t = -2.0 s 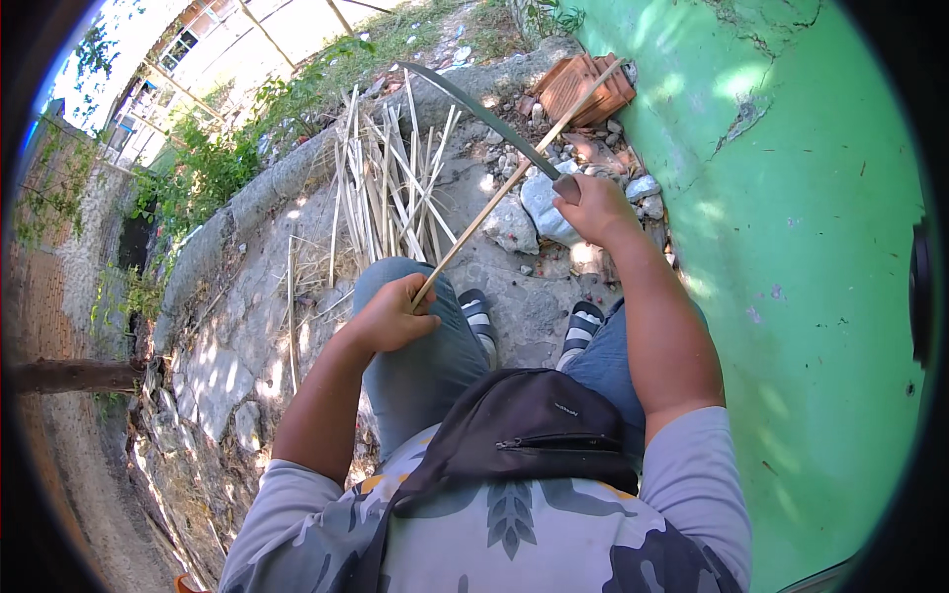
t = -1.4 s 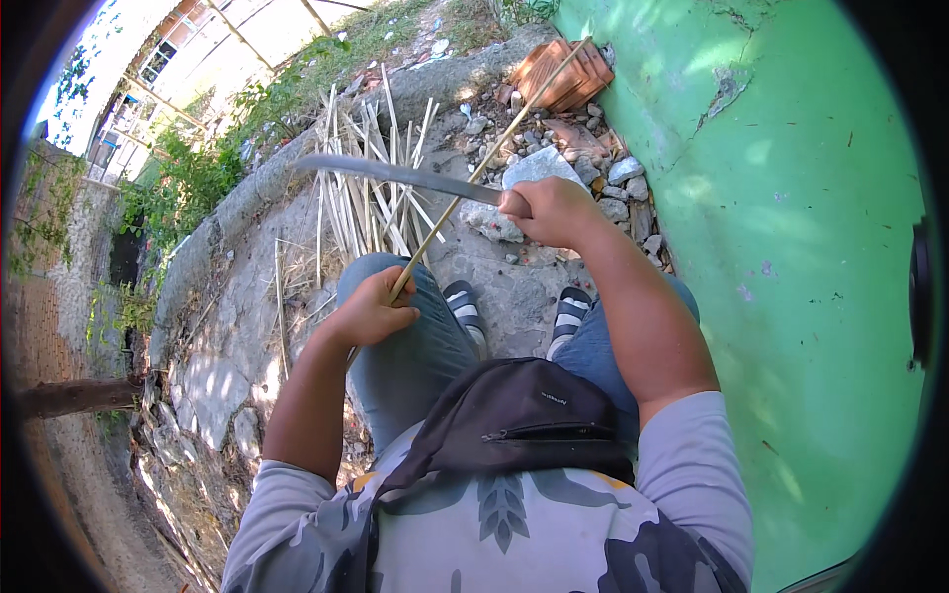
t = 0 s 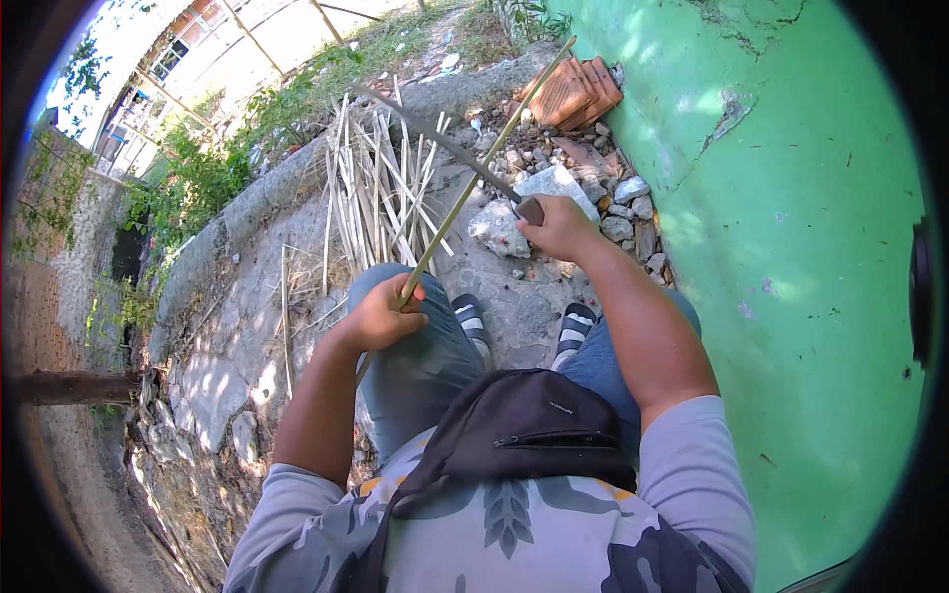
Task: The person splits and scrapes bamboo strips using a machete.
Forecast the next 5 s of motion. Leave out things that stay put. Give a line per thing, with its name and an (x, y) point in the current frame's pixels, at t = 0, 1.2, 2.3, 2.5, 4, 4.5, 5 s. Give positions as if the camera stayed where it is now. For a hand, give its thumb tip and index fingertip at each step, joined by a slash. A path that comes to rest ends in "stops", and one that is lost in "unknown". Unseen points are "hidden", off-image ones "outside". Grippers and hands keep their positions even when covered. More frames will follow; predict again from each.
machete: (449, 147) (407, 219) (425, 182) (458, 149) (421, 199) (416, 199) (411, 211)
long bamboo strip: (474, 179) (487, 183) (476, 186) (476, 186) (482, 192) stops
right hand: (521, 224)/(524, 212) (516, 239)/(521, 227) (522, 230)/(524, 221) (528, 219)/(529, 211) (523, 237)/(523, 230) (516, 241)/(515, 232) (513, 248)/(510, 239)

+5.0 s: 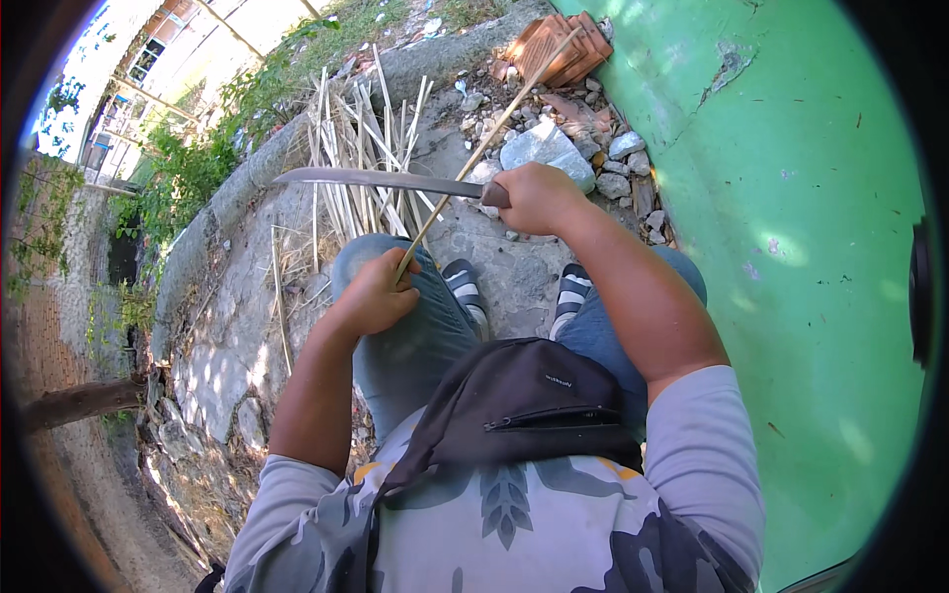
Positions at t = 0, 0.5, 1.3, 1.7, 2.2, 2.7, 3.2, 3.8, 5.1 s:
machete: (393, 179) (401, 163) (396, 169) (391, 175) (388, 177) (432, 123) (425, 118) (402, 166) (430, 136)
right hand: (503, 210)/(499, 201) (508, 204)/(505, 195) (502, 202)/(500, 193) (501, 203)/(500, 193) (504, 200)/(503, 189) (524, 181)/(527, 174) (518, 179)/(517, 170) (518, 190)/(520, 182) (545, 172)/(544, 162)

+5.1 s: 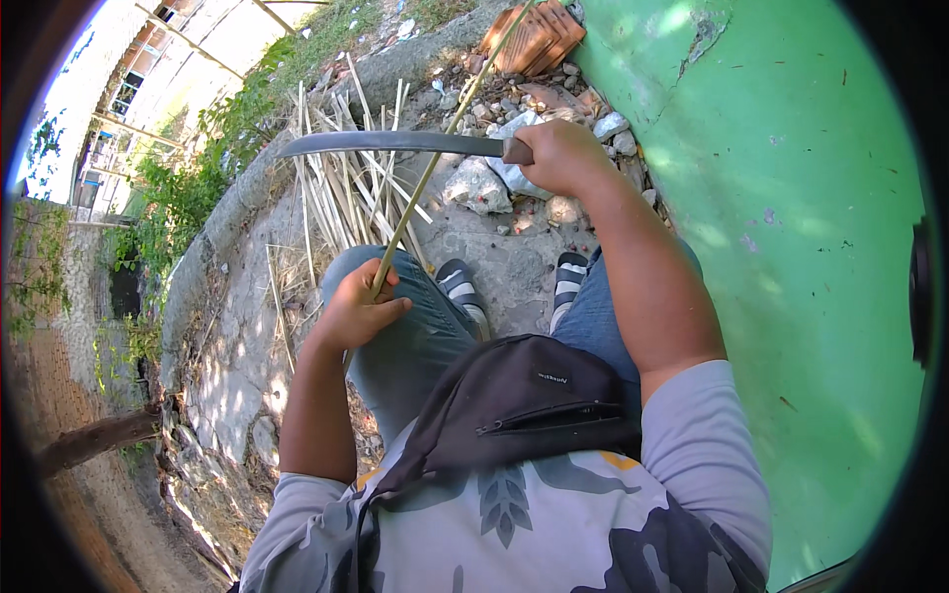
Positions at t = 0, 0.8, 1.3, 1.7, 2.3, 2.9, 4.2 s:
machete: (405, 141) (387, 137) (373, 210) (369, 193) (398, 145) (441, 71) (395, 121)
long bamboo strip: (437, 151) (415, 164) (427, 185) (416, 176) (408, 191) (417, 199) (406, 177)
left hand: (409, 306)/(393, 286) (382, 347)/(365, 333) (373, 378)/(358, 367) (376, 393)/(360, 382) (366, 415)/(349, 404) (372, 420)/(355, 410) (374, 420)/(350, 418)
right hand: (526, 164)/(524, 154) (520, 159)/(526, 151) (503, 186)/(501, 173) (502, 181)/(504, 167) (519, 163)/(526, 153) (541, 140)/(544, 132) (539, 137)/(543, 126)

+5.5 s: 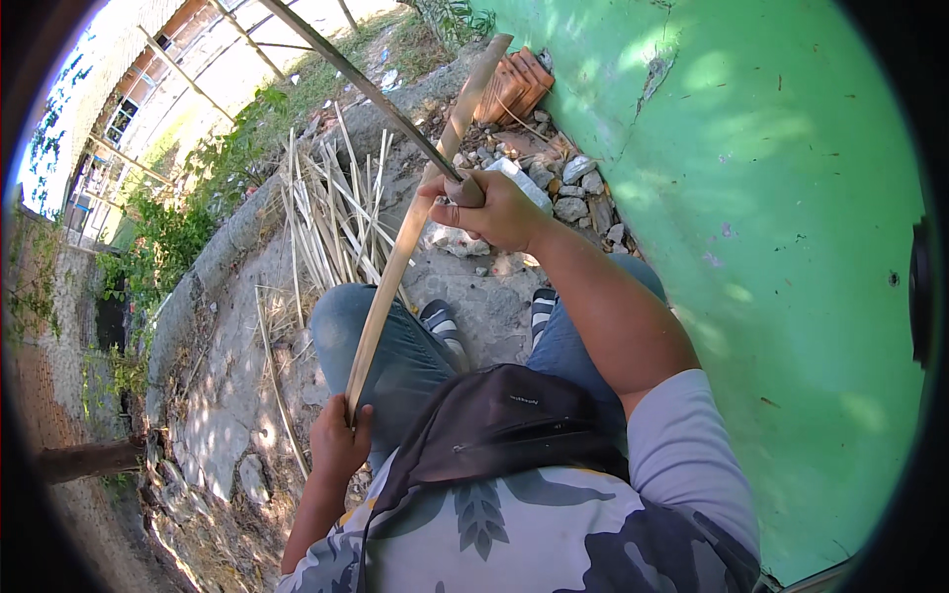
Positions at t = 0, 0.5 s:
long bamboo strip: (414, 221) (422, 194)
left hand: (366, 409)/(350, 401) (359, 357)/(348, 352)
right hand: (430, 215)/(425, 199) (446, 196)/(448, 171)

